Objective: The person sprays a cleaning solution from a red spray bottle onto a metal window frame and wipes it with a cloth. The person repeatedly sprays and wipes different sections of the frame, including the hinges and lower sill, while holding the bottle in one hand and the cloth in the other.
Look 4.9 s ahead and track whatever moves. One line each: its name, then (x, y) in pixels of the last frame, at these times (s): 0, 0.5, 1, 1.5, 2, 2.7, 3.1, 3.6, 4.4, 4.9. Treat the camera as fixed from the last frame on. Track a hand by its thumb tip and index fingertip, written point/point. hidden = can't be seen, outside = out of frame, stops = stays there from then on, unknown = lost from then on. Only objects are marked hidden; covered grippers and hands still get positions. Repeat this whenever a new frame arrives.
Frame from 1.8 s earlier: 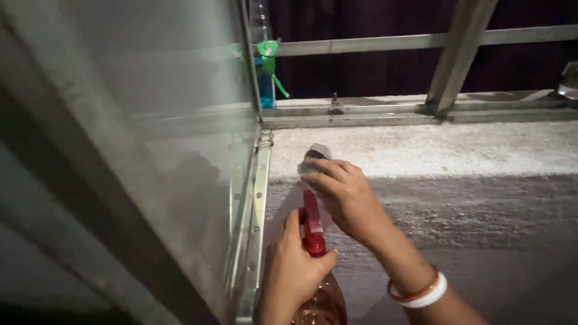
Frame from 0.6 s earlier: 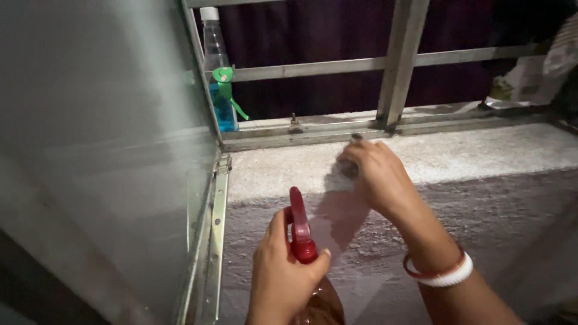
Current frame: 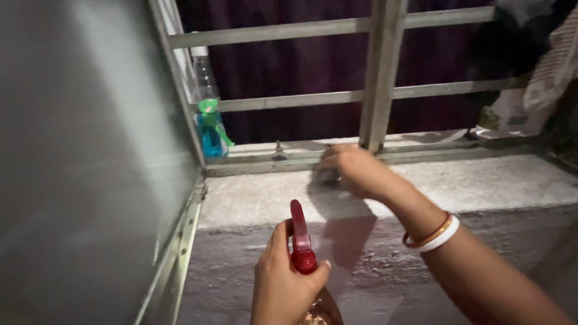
red spray bottle: (311, 280) (378, 246) (412, 224) (431, 203) (432, 195) (419, 198) (418, 202) (419, 198) (433, 169) (406, 160)
small grey wiping cloth: (330, 167) (380, 142) (407, 114) (415, 115) (421, 99) (424, 112) (409, 94) (441, 76) (440, 87) (419, 67)
left hand: (326, 260)/(296, 220) (392, 224)/(362, 185) (431, 207)/(398, 166) (451, 176)/(423, 153) (456, 164)/(425, 135) (441, 159)/(412, 132) (439, 165)/(410, 140) (442, 163)/(414, 137) (464, 126)/(431, 89) (428, 118)/(400, 74)
right hand: (336, 170)/(316, 168) (389, 156)/(371, 146) (406, 132)/(403, 113) (425, 135)/(415, 120) (421, 123)/(412, 100) (416, 135)/(406, 110) (398, 133)/(398, 122) (439, 93)/(433, 69) (425, 123)/(413, 102) (416, 111)/(403, 87)

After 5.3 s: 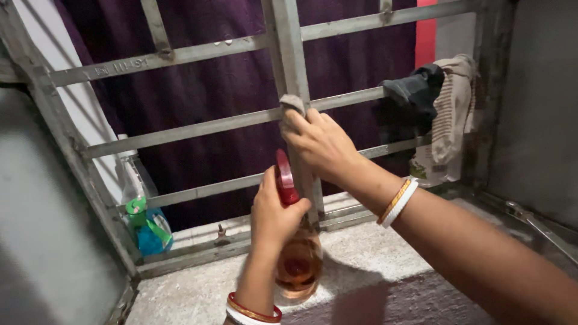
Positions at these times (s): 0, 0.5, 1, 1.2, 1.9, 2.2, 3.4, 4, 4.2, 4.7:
red spray bottle: (295, 237) (298, 241) (296, 242) (296, 243) (295, 243) (296, 245) (306, 226) (293, 239) stops
small grey wiping cloth: (293, 112) (292, 114) (305, 115) (312, 148) (321, 157) (305, 128) (323, 160) (304, 146) (301, 122) (303, 153)
left hand: (306, 200)/(280, 167) (301, 203)/(278, 173) (301, 206)/(277, 178) (299, 205)/(277, 177) (298, 206)/(278, 179) (300, 206)/(277, 178) (319, 186)/(297, 161) (303, 199)/(280, 172) (298, 201)/(278, 175) (297, 200)/(276, 176)
right hand: (298, 148)/(287, 128) (297, 149)/(292, 137) (316, 132)/(296, 103) (329, 163)/(299, 143) (336, 155)/(305, 137) (314, 146)/(296, 120) (322, 168)/(309, 148) (315, 162)/(291, 145) (303, 144)/(291, 122) (305, 165)/(294, 149)

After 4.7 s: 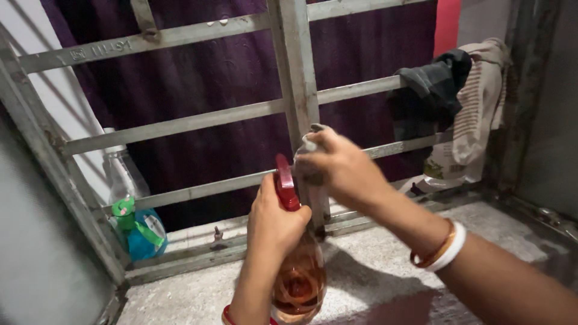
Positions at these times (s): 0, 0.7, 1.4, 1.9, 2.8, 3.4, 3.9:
red spray bottle: (296, 250) (291, 249) (289, 252) (292, 255) (299, 252) (307, 305) outside
small grey wiping cloth: (311, 153) (326, 123) (319, 154) (321, 159) (312, 106) (302, 208) (338, 219)
left hand: (303, 205)/(281, 178) (300, 207)/(279, 179) (296, 207)/(276, 181) (301, 210)/(278, 182) (308, 215)/(293, 182) (320, 266)/(301, 215) outside/(305, 264)
right hand: (312, 167)/(301, 149) (338, 141)/(315, 123) (330, 180)/(312, 168) (329, 174)/(310, 154) (314, 136)/(301, 112) (310, 239)/(302, 235) (357, 227)/(334, 218)

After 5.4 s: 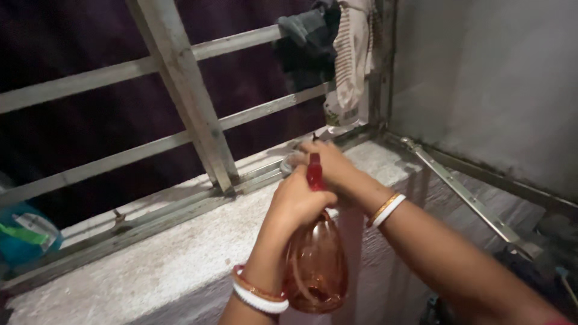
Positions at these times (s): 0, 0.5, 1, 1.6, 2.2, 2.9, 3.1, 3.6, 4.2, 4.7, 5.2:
red spray bottle: (316, 242) (315, 249) (322, 260) (287, 283) (273, 295) (270, 299) (271, 295) (262, 296) (266, 273) (288, 257) (316, 255)
small grey wiping cloth: (293, 161) (364, 139) (346, 145) (315, 154) (282, 168) (265, 179) (255, 181) (288, 164) (342, 135) (403, 135) (390, 124)
left hand: (333, 197)/(314, 183) (331, 216)/(311, 197) (335, 230)/(313, 208) (298, 253)/(279, 221) (283, 264)/(263, 234) (280, 267)/(260, 236) (283, 263)/(264, 233) (272, 270)/(253, 233) (285, 264)/(263, 226) (310, 260)/(285, 214) (337, 261)/(319, 208)
right hand: (304, 173)/(292, 159) (363, 151)/(364, 140) (351, 150)/(351, 145) (317, 157)/(318, 150) (287, 153)/(285, 145) (269, 184)/(265, 164) (258, 185)/(252, 173) (297, 165)/(281, 160) (349, 146)/(340, 142) (369, 142)/(372, 142) (391, 138)/(390, 136)

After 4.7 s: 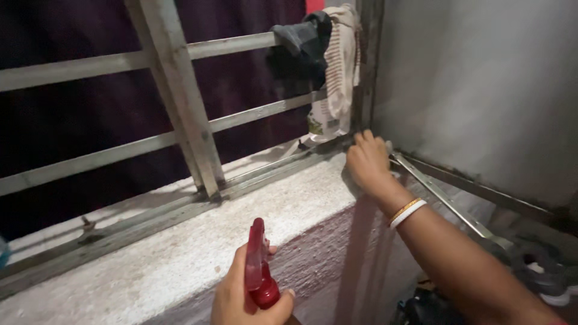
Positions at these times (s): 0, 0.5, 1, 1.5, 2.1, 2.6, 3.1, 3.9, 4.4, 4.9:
red spray bottle: (266, 289) (297, 286) (321, 286) (350, 280) (360, 278) (379, 277) (404, 276) (377, 271) (387, 272) (396, 268)
small grey wiping cloth: (384, 149) (371, 137) (436, 196) (432, 182) (481, 216) (554, 272) (557, 212) (550, 229) (458, 186) (450, 189)
left hand: (290, 292)/(262, 238) (320, 291)/(299, 231) (345, 296)/(329, 235) (368, 292)/(358, 235) (379, 287)/(368, 232) (398, 290)/(389, 229) (426, 290)/(416, 228) (394, 290)/(387, 231) (404, 287)/(393, 228) (415, 248)/(395, 206)
right hand: (350, 156)/(353, 155) (373, 152)/(372, 150) (451, 223)/(447, 223) (471, 224)/(428, 191) (529, 239)/(465, 198) (562, 263)/(550, 240) (567, 232)/(572, 202) (541, 238)/(536, 228) (475, 204)/(460, 199) (466, 200)/(462, 197)

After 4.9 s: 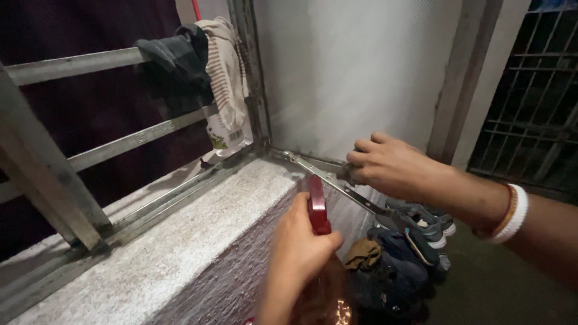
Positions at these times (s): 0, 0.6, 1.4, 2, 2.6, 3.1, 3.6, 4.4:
red spray bottle: (322, 257) (314, 267) (311, 273) (318, 277) (317, 277) (317, 270) (323, 264) (318, 262)
small grey wiping cloth: (350, 172) (312, 163) (341, 192) (347, 193) (357, 210) (369, 214) (477, 163) (464, 159)
left hand: (335, 233)/(310, 199) (329, 249)/(301, 211) (326, 252)/(297, 213) (333, 257)/(306, 215) (332, 259)/(303, 218) (334, 262)/(306, 219) (342, 267)/(319, 221) (339, 267)/(312, 219)
right hand: (363, 179)/(360, 177) (325, 176)/(317, 170) (332, 186)/(332, 185) (348, 209)/(339, 178) (362, 228)/(352, 194) (373, 231)/(365, 202) (484, 160)/(484, 140) (459, 173)/(473, 146)

